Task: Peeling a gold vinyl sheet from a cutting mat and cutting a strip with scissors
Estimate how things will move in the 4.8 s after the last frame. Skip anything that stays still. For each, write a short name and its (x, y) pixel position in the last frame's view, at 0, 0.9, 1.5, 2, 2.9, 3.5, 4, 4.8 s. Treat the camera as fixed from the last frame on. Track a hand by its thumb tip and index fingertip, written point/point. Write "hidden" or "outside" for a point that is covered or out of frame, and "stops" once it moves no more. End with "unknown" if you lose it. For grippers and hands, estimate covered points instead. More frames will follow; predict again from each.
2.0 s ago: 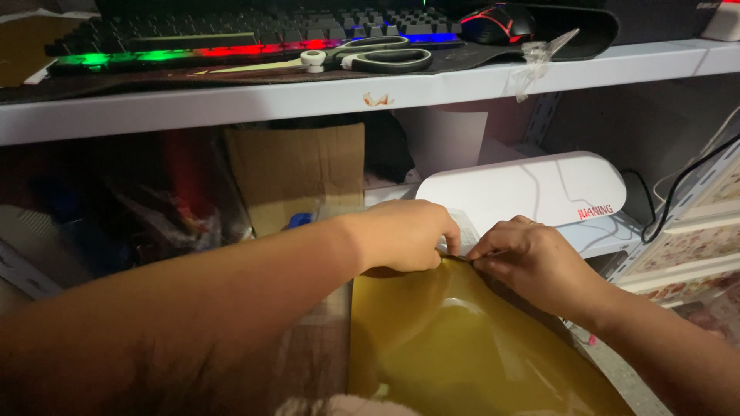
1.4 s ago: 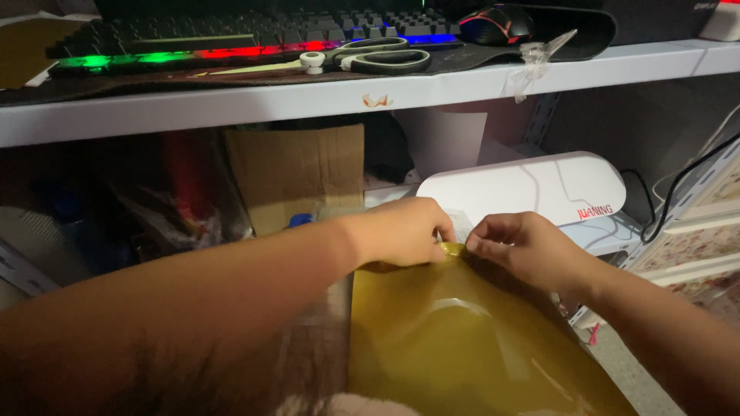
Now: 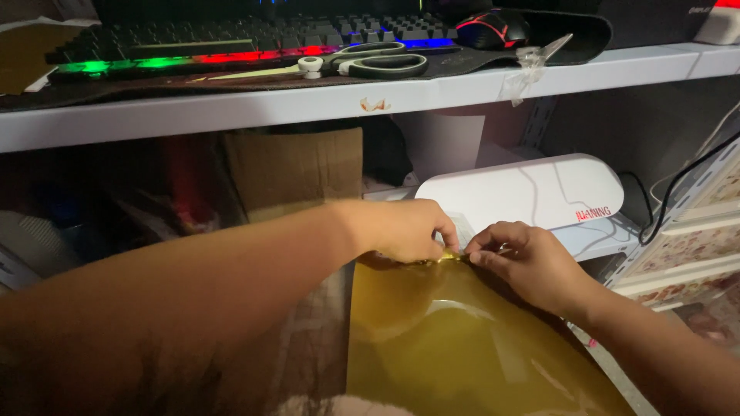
left hand: (436, 259)/(445, 259) (430, 261)/(446, 257) (432, 253)/(449, 261) (432, 254)/(445, 258) (445, 255)/(431, 255) (437, 262)/(440, 243) (431, 259)/(442, 260) (431, 252)/(442, 261)
right hand: (473, 263)/(470, 256) (472, 257)/(469, 255) (485, 271)/(474, 262) (483, 273)/(473, 269) (458, 252)/(457, 253) (459, 267)/(460, 252) (478, 271)/(468, 267) (478, 267)/(469, 261)

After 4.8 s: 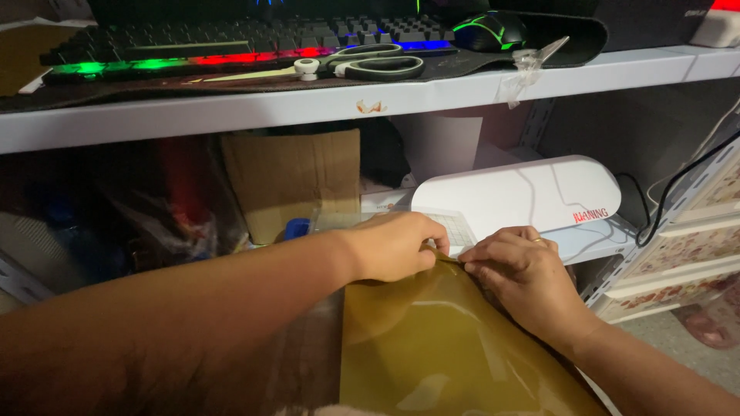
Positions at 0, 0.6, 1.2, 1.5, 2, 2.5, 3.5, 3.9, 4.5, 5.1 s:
gold vinyl sheet: (446, 348) (445, 351) (443, 353) (442, 351) (422, 337) (409, 334) (392, 342) (386, 342) stops
clear gridded cutting mat: (416, 320) (416, 323) (417, 323) (418, 323) (407, 321) (397, 319) (384, 311) (382, 309) stops
left hand: (427, 254)/(439, 263) (431, 251)/(447, 258) (428, 256)/(430, 259) (410, 256)/(426, 247) (347, 262)/(359, 241) (328, 271)/(337, 253) (318, 290)/(310, 307) (322, 293)/(316, 309) (318, 299)/(312, 320) (333, 313)/(332, 304)
right hand: (474, 268)/(465, 263) (473, 272)/(463, 266) (475, 275)/(469, 272) (474, 272)/(468, 271) (428, 250)/(421, 243) (423, 255)/(410, 245) (427, 283)/(415, 254) (424, 299)/(410, 271) (423, 306)/(410, 285) (423, 306)/(407, 275)

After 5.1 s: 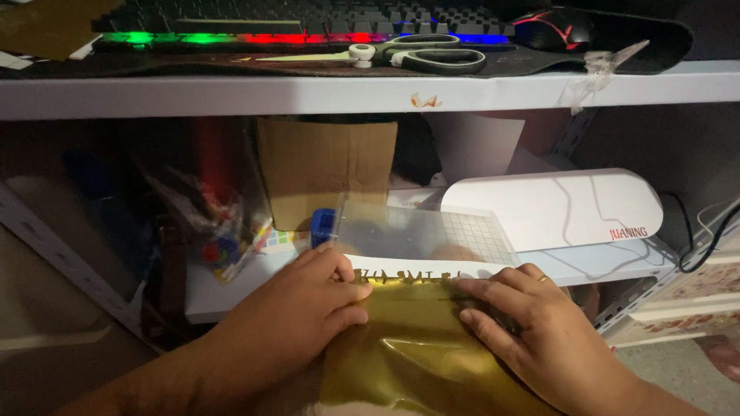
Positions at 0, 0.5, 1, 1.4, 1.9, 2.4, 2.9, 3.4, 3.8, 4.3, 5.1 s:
left hand: (370, 315)/(367, 305) (369, 316)/(358, 317) (369, 314)/(350, 319) (370, 316)/(352, 320) (369, 319)/(350, 322) (367, 319)/(366, 311) (363, 318)/(365, 299) (364, 323)/(367, 252) (366, 325)/(365, 248) (389, 259)/(382, 272) (391, 268)/(369, 262)
right hand: (465, 318)/(448, 283) (465, 320)/(451, 302) (465, 320)/(454, 308) (466, 320)/(454, 306) (464, 322)/(455, 312) (465, 323)/(453, 309) (465, 322)/(458, 300) (464, 321)/(456, 269) (463, 321)/(456, 258) (464, 320)/(452, 269) (463, 319)/(454, 265)

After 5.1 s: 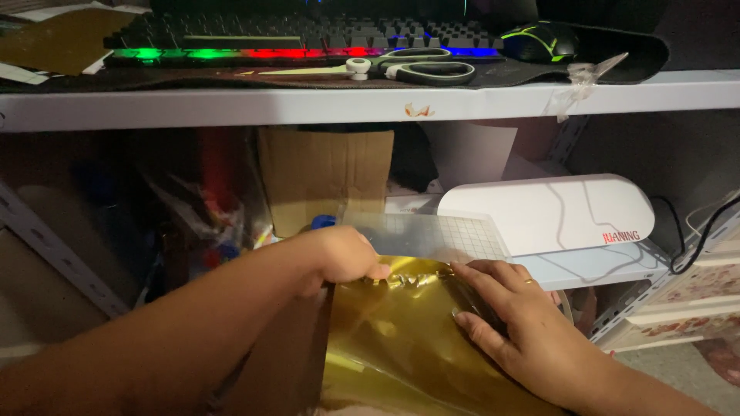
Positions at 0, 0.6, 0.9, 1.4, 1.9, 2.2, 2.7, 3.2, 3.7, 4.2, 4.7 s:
gold vinyl sheet: (416, 340) (420, 339) (420, 340) (421, 345) (420, 343) (421, 343) (420, 340) (426, 337) (435, 344) stops
left hand: (390, 270)/(368, 266) (387, 266)/(350, 274) (326, 288)/(386, 266) (350, 269)/(373, 272) (357, 264)/(374, 278) (363, 271)/(377, 282) (386, 260)/(381, 274) (387, 258)/(388, 259) (395, 279)/(385, 259) (395, 292)/(382, 261) (392, 294)/(380, 259)
right hand: (460, 319)/(450, 267) (462, 319)/(452, 266) (464, 322)/(457, 259) (456, 318)/(395, 285) (420, 321)/(395, 283) (432, 322)/(394, 284) (430, 322)/(394, 283) (459, 308)/(476, 239) (460, 285)/(457, 255) (466, 271)/(465, 261) (469, 277)/(465, 264)

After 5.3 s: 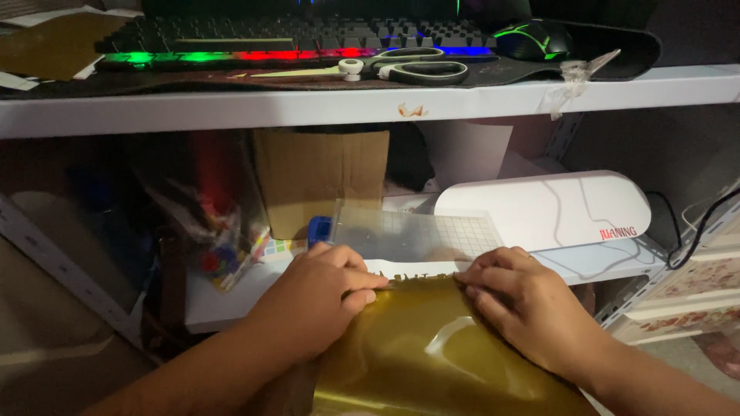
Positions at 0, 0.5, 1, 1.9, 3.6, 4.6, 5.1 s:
gold vinyl sheet: (425, 351) (423, 350) (425, 352) (424, 357) (358, 339) (367, 342) (336, 351)
clear gridded cutting mat: (416, 317) (416, 313) (415, 316) (423, 322) (407, 345) (404, 339) (385, 348)
left hand: (368, 291)/(390, 287) (358, 299)/(388, 291) (365, 300)/(384, 283) (417, 281)/(413, 253) (341, 266)/(363, 254) (332, 257)/(317, 273) (308, 292)/(307, 261)
right hand: (471, 292)/(456, 278) (468, 296)/(457, 284) (466, 296)/(456, 282) (440, 304)/(407, 271) (544, 410)/outside (471, 362)/(502, 328) (458, 341)/(465, 304)

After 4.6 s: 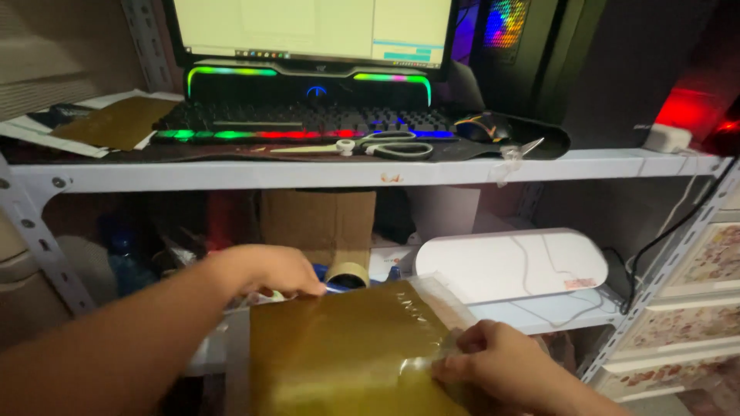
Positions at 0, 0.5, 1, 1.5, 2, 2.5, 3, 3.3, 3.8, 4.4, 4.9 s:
gold vinyl sheet: (353, 358) (327, 364) (338, 355) (308, 329) (295, 315) (240, 297) (240, 193) (252, 178) (263, 175) (264, 165) (265, 165)
clear gridded cutting mat: (382, 349) (366, 355) (402, 343) (356, 356) stops
black and white scissors: (357, 147) (357, 147) (357, 147) (357, 147) (377, 162) (425, 282) (458, 312) (427, 315) (418, 303) (434, 301) (441, 303)
left hand: (326, 289)/(313, 302) (306, 314)/(305, 293) (276, 348)/(240, 329) (233, 316)/(233, 323) (194, 294)/(213, 286) (120, 275)/(139, 283) (106, 174)/(114, 182) (128, 151)/(136, 166) (142, 148)/(154, 154) (149, 142)/(157, 143) (150, 141)/(160, 142)
right hand: (433, 368)/(463, 347) (423, 350)/(431, 325) (438, 332)/(431, 325) (407, 138)/(381, 129) (442, 183)/(423, 158) (448, 360)/(437, 331) (522, 370)/(450, 382) (479, 361)/(431, 386) (478, 357)/(439, 404) (469, 355)/(449, 406) (470, 369)/(454, 388)

